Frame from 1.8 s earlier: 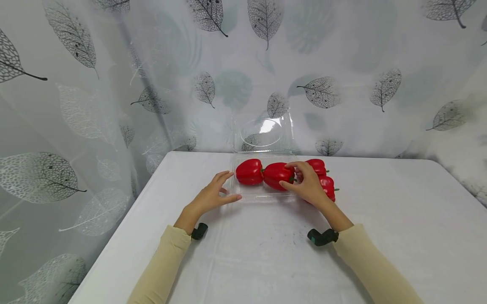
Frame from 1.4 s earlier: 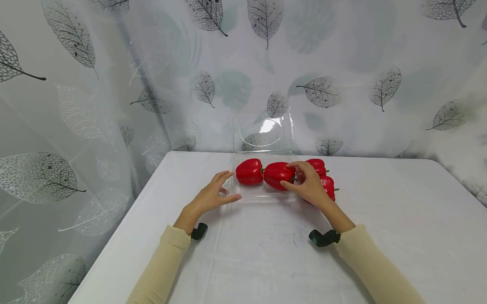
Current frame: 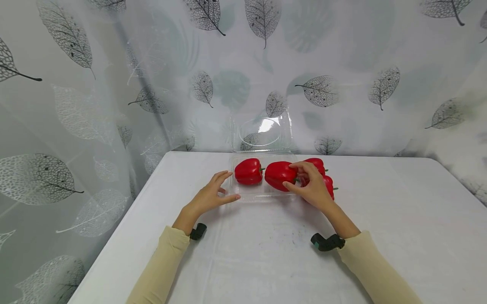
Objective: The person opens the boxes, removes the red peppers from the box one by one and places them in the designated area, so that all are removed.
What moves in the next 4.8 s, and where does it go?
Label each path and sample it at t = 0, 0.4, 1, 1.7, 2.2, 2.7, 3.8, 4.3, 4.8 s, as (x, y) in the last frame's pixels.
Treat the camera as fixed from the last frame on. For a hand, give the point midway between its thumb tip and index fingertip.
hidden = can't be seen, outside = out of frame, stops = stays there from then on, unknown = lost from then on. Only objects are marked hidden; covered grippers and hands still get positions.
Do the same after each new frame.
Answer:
red bell pepper: (281, 176) (283, 174) (289, 170) (297, 166) (307, 162) (317, 159) (334, 159) (342, 161) (345, 166)
right hand: (290, 176) (294, 174) (301, 170) (309, 166) (319, 164) (330, 160) (348, 159) (354, 160) (357, 163)

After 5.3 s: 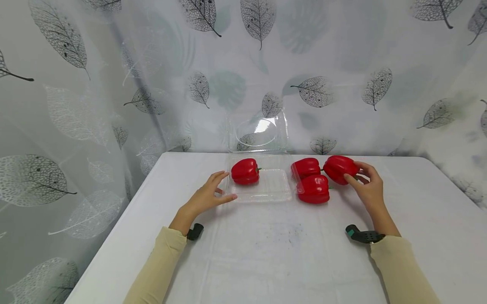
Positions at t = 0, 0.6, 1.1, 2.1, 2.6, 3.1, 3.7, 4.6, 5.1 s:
right hand: (354, 167) (353, 171) (351, 171) (354, 169) (357, 166) (358, 162) (359, 160) (349, 159) (343, 159)

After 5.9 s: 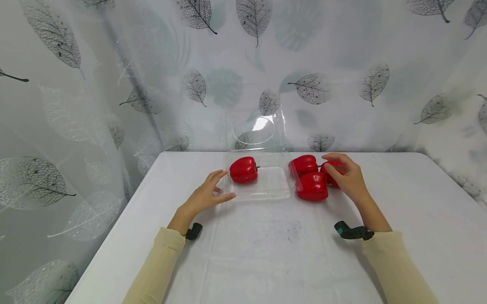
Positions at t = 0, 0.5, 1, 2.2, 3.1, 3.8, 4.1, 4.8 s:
right hand: (328, 160) (322, 161) (312, 163) (290, 169) (269, 171) (261, 170) (258, 168) (251, 164)

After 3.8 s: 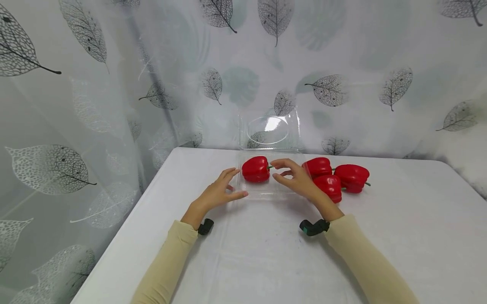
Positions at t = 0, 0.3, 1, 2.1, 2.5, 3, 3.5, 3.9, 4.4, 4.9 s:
right hand: (275, 170) (272, 168) (265, 164) (263, 168) (263, 169) (264, 169) (265, 170) (267, 170) (271, 172) (277, 172)

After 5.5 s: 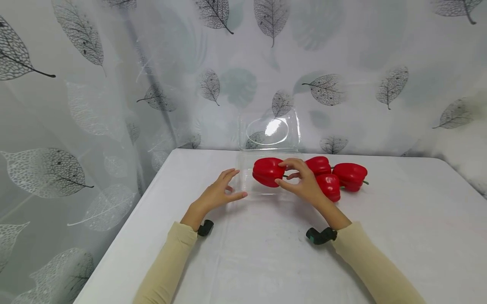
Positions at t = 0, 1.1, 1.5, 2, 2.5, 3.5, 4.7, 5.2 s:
red bell pepper: (269, 171) (286, 172) (292, 172) (299, 173) (308, 173) (331, 175) (353, 182) (361, 186)
right hand: (282, 173) (301, 175) (308, 176) (316, 177) (326, 177) (349, 178) (373, 185) (379, 186)

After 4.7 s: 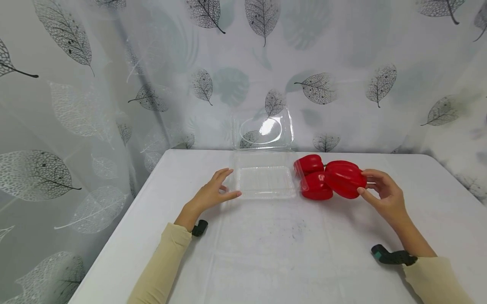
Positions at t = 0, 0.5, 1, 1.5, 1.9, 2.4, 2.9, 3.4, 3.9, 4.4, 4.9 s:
red bell pepper: (345, 179) (353, 183) (356, 187) (358, 190) (357, 191) (357, 192) stops
right hand: (364, 182) (371, 183) (374, 186) (375, 188) (374, 189) (373, 191) (371, 192) (372, 191) stops

